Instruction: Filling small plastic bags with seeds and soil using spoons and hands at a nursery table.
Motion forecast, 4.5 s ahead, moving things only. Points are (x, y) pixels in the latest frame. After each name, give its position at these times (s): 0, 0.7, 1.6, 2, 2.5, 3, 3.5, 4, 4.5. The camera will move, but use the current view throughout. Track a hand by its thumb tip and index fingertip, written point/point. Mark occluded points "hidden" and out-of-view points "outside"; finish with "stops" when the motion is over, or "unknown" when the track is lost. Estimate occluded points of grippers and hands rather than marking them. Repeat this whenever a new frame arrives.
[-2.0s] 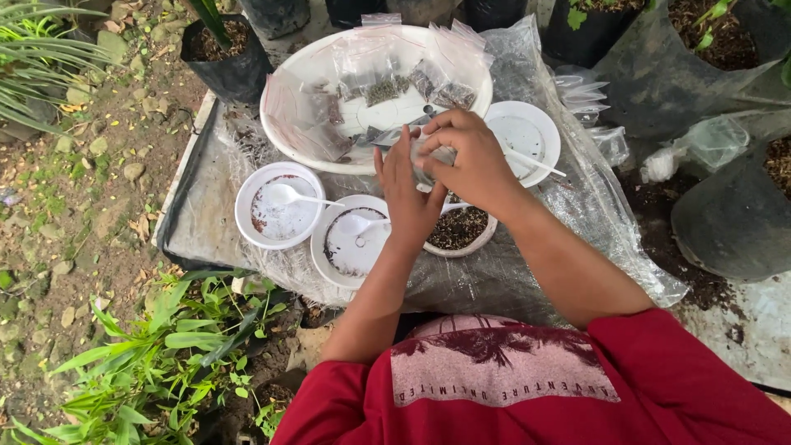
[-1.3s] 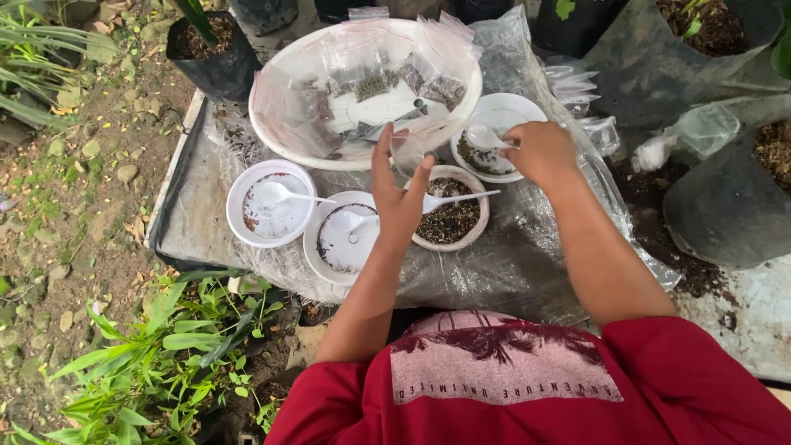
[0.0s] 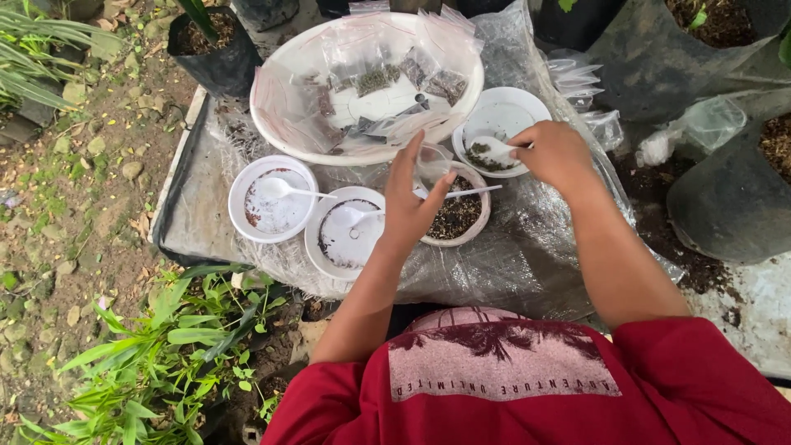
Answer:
small clear zip bag: (430, 166) (411, 143) (372, 129) (358, 71) (359, 61) stops
small clear zip bag: (370, 7) (370, 7) (370, 7) (370, 7) (370, 7) (353, 2) (358, 140) (389, 157) (416, 161)
white plastic spoon: (497, 148) (496, 120) (529, 145) stops
left hand: (452, 175)/(422, 131) (425, 153)/(398, 114) (367, 158)/(384, 154) (329, 161)/(333, 142) (356, 172)/(353, 148) (340, 162)/(339, 141) (329, 131)/(360, 107) (372, 165)/(417, 115) (434, 177)/(421, 117)
right hand: (516, 157)/(510, 152) (518, 130)/(513, 122) (379, 103)/(377, 104) (361, 60)/(360, 79) (368, 40)/(358, 46) outside (342, 104)/(341, 107) (394, 137)/(386, 139) (420, 167)/(411, 159)

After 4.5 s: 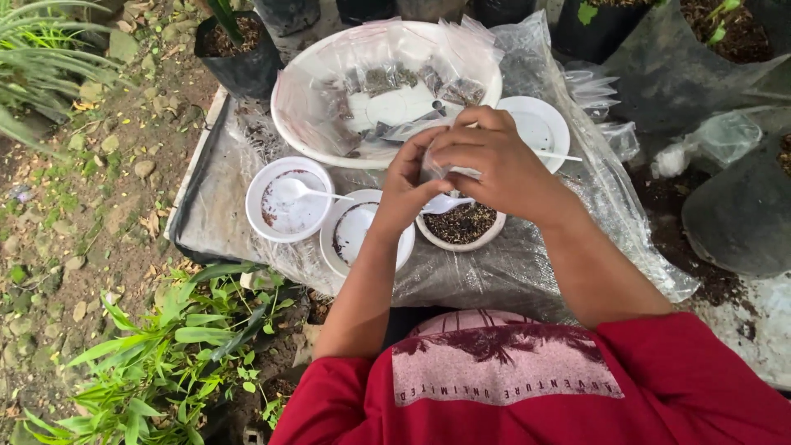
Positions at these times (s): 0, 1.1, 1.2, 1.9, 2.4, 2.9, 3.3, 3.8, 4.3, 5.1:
small clear zip bag: (435, 168) (430, 158) (430, 157) (427, 156) (431, 156) (438, 157) (446, 158) (433, 151) (441, 172) (387, 58)
white plastic spoon: (550, 155) (524, 147) (535, 162) (522, 158) (512, 137) (499, 163) (512, 137) (519, 119) hidden hidden
left hand: (452, 184)/(439, 125) (426, 162)/(434, 131) (425, 162)/(433, 130) (422, 160)/(431, 131) (426, 160)/(435, 132) (448, 167)/(440, 136) (471, 175)/(441, 134) (442, 157)/(431, 128) (406, 145)/(467, 144) (363, 169)/(371, 150)
right hand: (439, 174)/(431, 166) (548, 150)/(540, 148) (565, 169)/(556, 165) (539, 154)/(530, 150) (520, 143)/(519, 134) (514, 172)/(509, 169) (535, 149)/(526, 144) (537, 134)/(528, 120) (446, 182)/(447, 138) (389, 59)/(384, 38)

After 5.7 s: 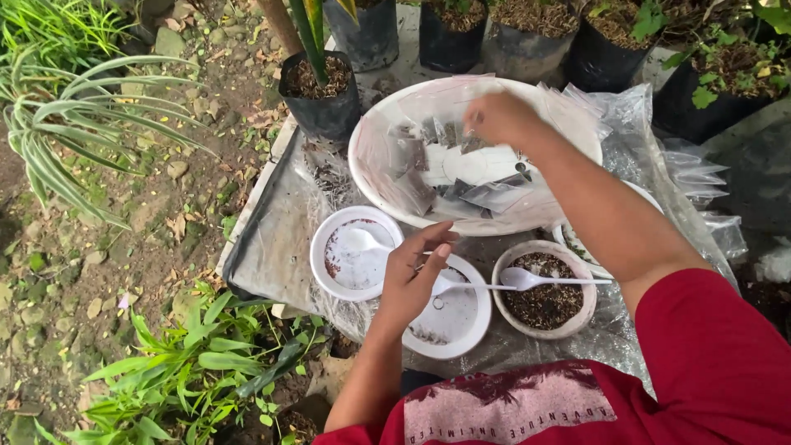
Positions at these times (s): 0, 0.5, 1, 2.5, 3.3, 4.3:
left hand: (446, 246)/(451, 222) (445, 244)/(450, 223) (441, 256)/(446, 236) (418, 185)/(390, 157) (422, 180)/(384, 153) (550, 228)/(492, 170)
right hand: (474, 126)/(466, 134) (478, 78)/(475, 68) (494, 190)/(488, 177) (528, 205)/(519, 202) (549, 160)/(543, 154) (577, 235)/(548, 217)

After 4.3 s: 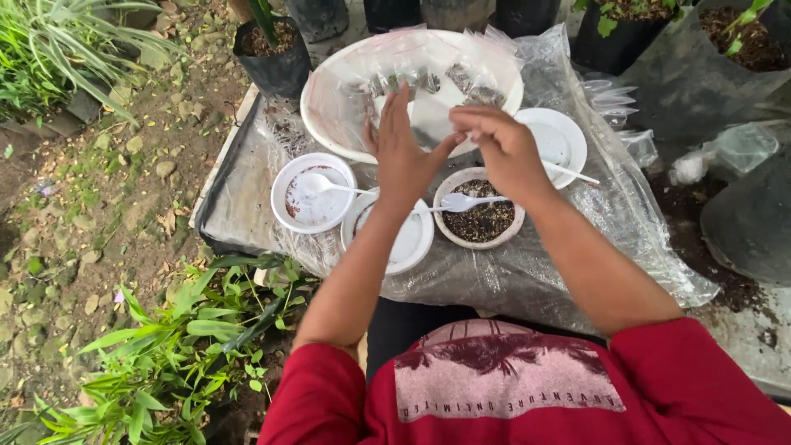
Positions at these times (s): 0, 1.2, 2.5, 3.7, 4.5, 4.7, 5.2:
small clear zip bag: (460, 138) (442, 151) (422, 184) (447, 176) (451, 180) (447, 161) (470, 63)
pale lavender plastic spoon: (475, 200) (475, 200) (485, 206) (477, 160) (495, 197) stops
left hand: (462, 136)/(407, 88) (451, 174)/(417, 143) (441, 198)/(414, 157) (470, 193)/(440, 155) (429, 159)/(470, 170) (453, 171)/(462, 183) (420, 138)/(412, 122)
right hand: (475, 130)/(451, 117) (473, 151)/(469, 144) (500, 214)/(492, 215) (500, 162)/(503, 177) (459, 167)/(458, 161) (442, 177)/(441, 131) (462, 63)/(478, 27)

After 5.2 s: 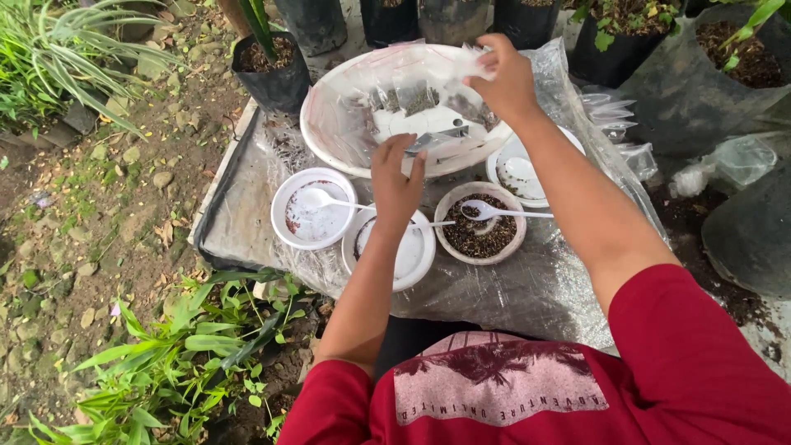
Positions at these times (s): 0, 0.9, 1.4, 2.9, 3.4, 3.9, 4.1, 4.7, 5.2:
small clear zip bag: (471, 77) (465, 100) stops
small clear zip bag: hidden (488, 49) (439, 163) (400, 184) (395, 180) (392, 186) (394, 187) (399, 187) (421, 193)
pale lavender plastic spoon: (498, 211) (498, 211) (498, 211) (483, 213) (497, 211) (480, 193) (475, 191) (482, 193) (482, 199)
round bowl of mixed dark seeds: (480, 224) (480, 224) (480, 224) (480, 224) (480, 224) (467, 209) stops
left hand: (422, 152)/(415, 136) (436, 165)/(417, 136) (460, 175)/(410, 143) (411, 177)/(383, 155) (413, 184)/(386, 159) (408, 190)/(383, 166) (410, 189)/(385, 165) (415, 191)/(392, 166) (440, 205)/(416, 171)
right hand: (463, 76)/(479, 42) (491, 51)/(484, 53) (456, 159)/(453, 160) (495, 216)/(493, 211) (517, 227)/(516, 213) (501, 230)/(500, 232) (488, 199)/(492, 195) (495, 199)/(496, 205) (493, 201)/(485, 200)

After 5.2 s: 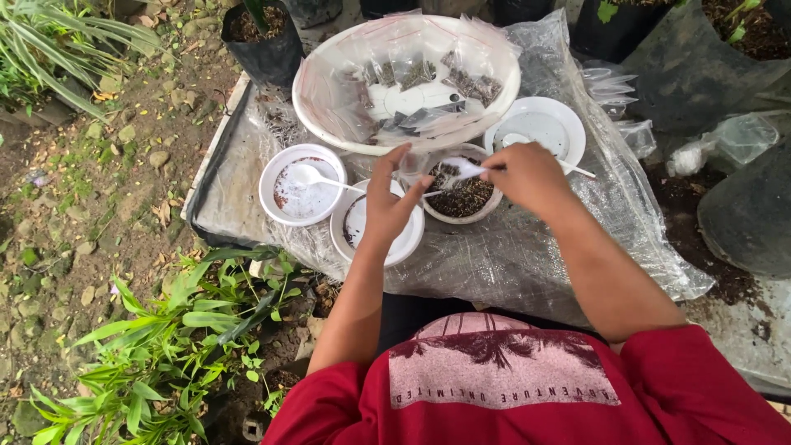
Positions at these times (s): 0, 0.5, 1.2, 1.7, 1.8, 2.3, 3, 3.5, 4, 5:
small clear zip bag: (413, 167) (437, 161) (431, 141) (441, 131) (442, 131) (480, 51) hidden hidden hidden hidden
small clear zip bag: hidden hidden hidden hidden hidden hidden (490, 37) (430, 146) (423, 150) (418, 160)
pale lavender plastic spoon: (471, 169) (451, 150) (445, 167) (445, 167) (445, 167) (445, 167) (445, 167) (445, 167) (462, 176) (478, 169)
left hand: (431, 179)/(408, 144) (455, 165)/(426, 132) (431, 147)/(404, 121) (439, 158)/(424, 127) (436, 158)/(426, 130) (403, 139)/(384, 110) (419, 141)/(401, 110) (451, 161)/(407, 120) (442, 161)/(406, 121) (441, 167)/(411, 130)
right hand: (486, 176)/(479, 175) (477, 155)/(471, 155) (449, 173)/(452, 145) (442, 144)/(441, 131) (445, 134)/(443, 121) (484, 51)/(493, 25) (491, 36)/(505, 47) (438, 153)/(448, 159) (481, 178)/(483, 175) (504, 174)/(495, 172)

